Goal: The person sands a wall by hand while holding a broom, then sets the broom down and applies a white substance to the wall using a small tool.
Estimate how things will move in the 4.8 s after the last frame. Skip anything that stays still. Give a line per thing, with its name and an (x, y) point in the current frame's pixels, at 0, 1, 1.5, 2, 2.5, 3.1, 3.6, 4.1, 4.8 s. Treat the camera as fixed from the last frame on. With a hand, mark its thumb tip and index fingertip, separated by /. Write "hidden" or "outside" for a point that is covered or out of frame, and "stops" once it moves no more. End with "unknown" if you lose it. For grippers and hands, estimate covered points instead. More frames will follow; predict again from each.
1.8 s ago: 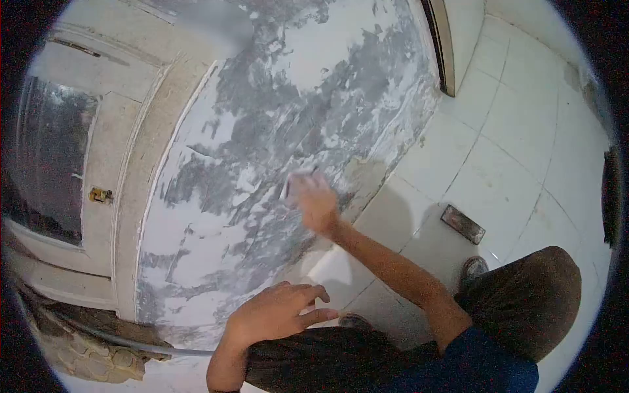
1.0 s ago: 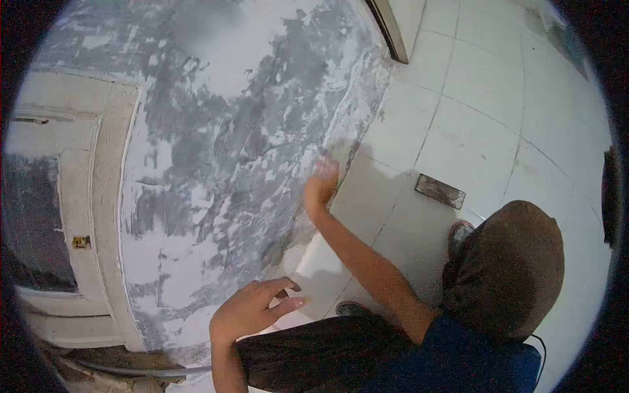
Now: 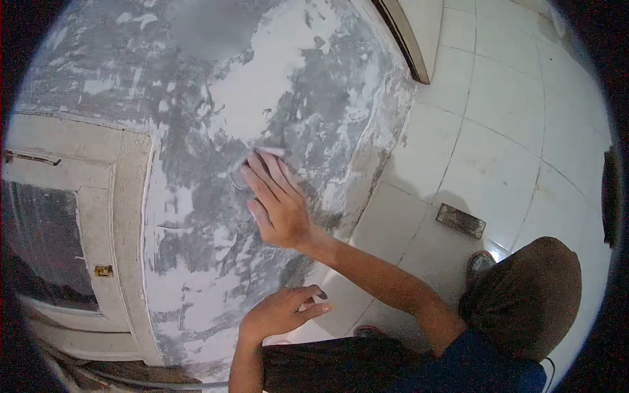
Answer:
folded gray sandpaper: (258, 165) (254, 119) (263, 145) (272, 119) (269, 109) (239, 158) (221, 104) (217, 150) (213, 139)
left hand: (329, 309)/(319, 301) (325, 323)/(316, 312) (331, 316)/(318, 307) (326, 313)/(316, 302) stops
right hand: (256, 199)/(244, 167) (242, 155)/(250, 104) (244, 180)/(258, 132) (251, 154)/(271, 107) (248, 144)/(268, 98) (234, 182)/(243, 136) (210, 152)/(220, 94) (211, 186)/(211, 134) (208, 185)/(209, 132)

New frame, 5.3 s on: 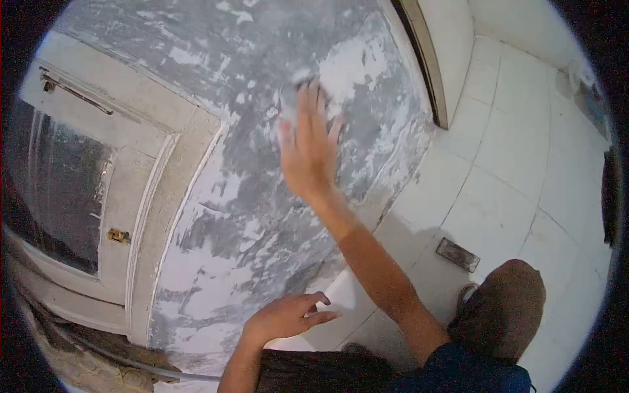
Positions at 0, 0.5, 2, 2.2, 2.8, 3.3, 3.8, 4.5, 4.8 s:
folded gray sandpaper: (305, 95) (269, 127) (289, 118) (330, 74) (317, 93) (309, 105) (325, 84) (324, 111) (307, 123)
left hand: (335, 317)/(324, 307) (340, 315)/(328, 304) (346, 304)/(331, 291) (344, 304)/(328, 297) (350, 295)/(336, 285) (353, 292)/(337, 281) (344, 297)/(328, 287) (341, 295)/(325, 288) (359, 285)/(343, 276)
right hand: (280, 126)/(306, 88) (253, 168)/(269, 120) (267, 151)/(285, 110) (304, 103)/(327, 68) (295, 122)/(314, 83) (291, 126)/(313, 90) (300, 112)/(321, 76) (301, 139)/(317, 100) (296, 159)/(305, 117)

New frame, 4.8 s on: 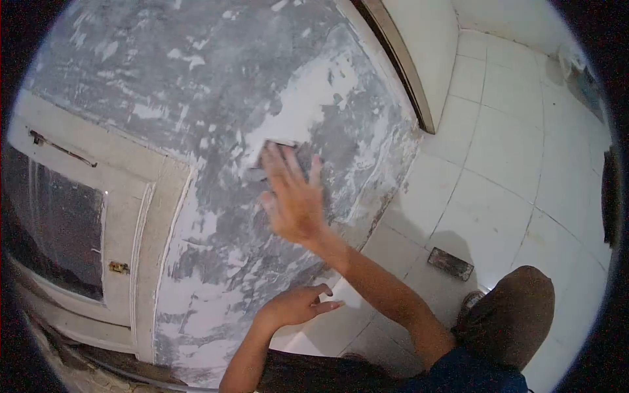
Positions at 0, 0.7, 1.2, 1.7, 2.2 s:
folded gray sandpaper: (274, 155) (306, 100) (286, 123) (313, 122) (308, 101)
right hand: (268, 191)/(271, 150) (280, 133)/(299, 94) (272, 162)/(275, 121) (293, 156)/(293, 122) (291, 133)/(295, 97)

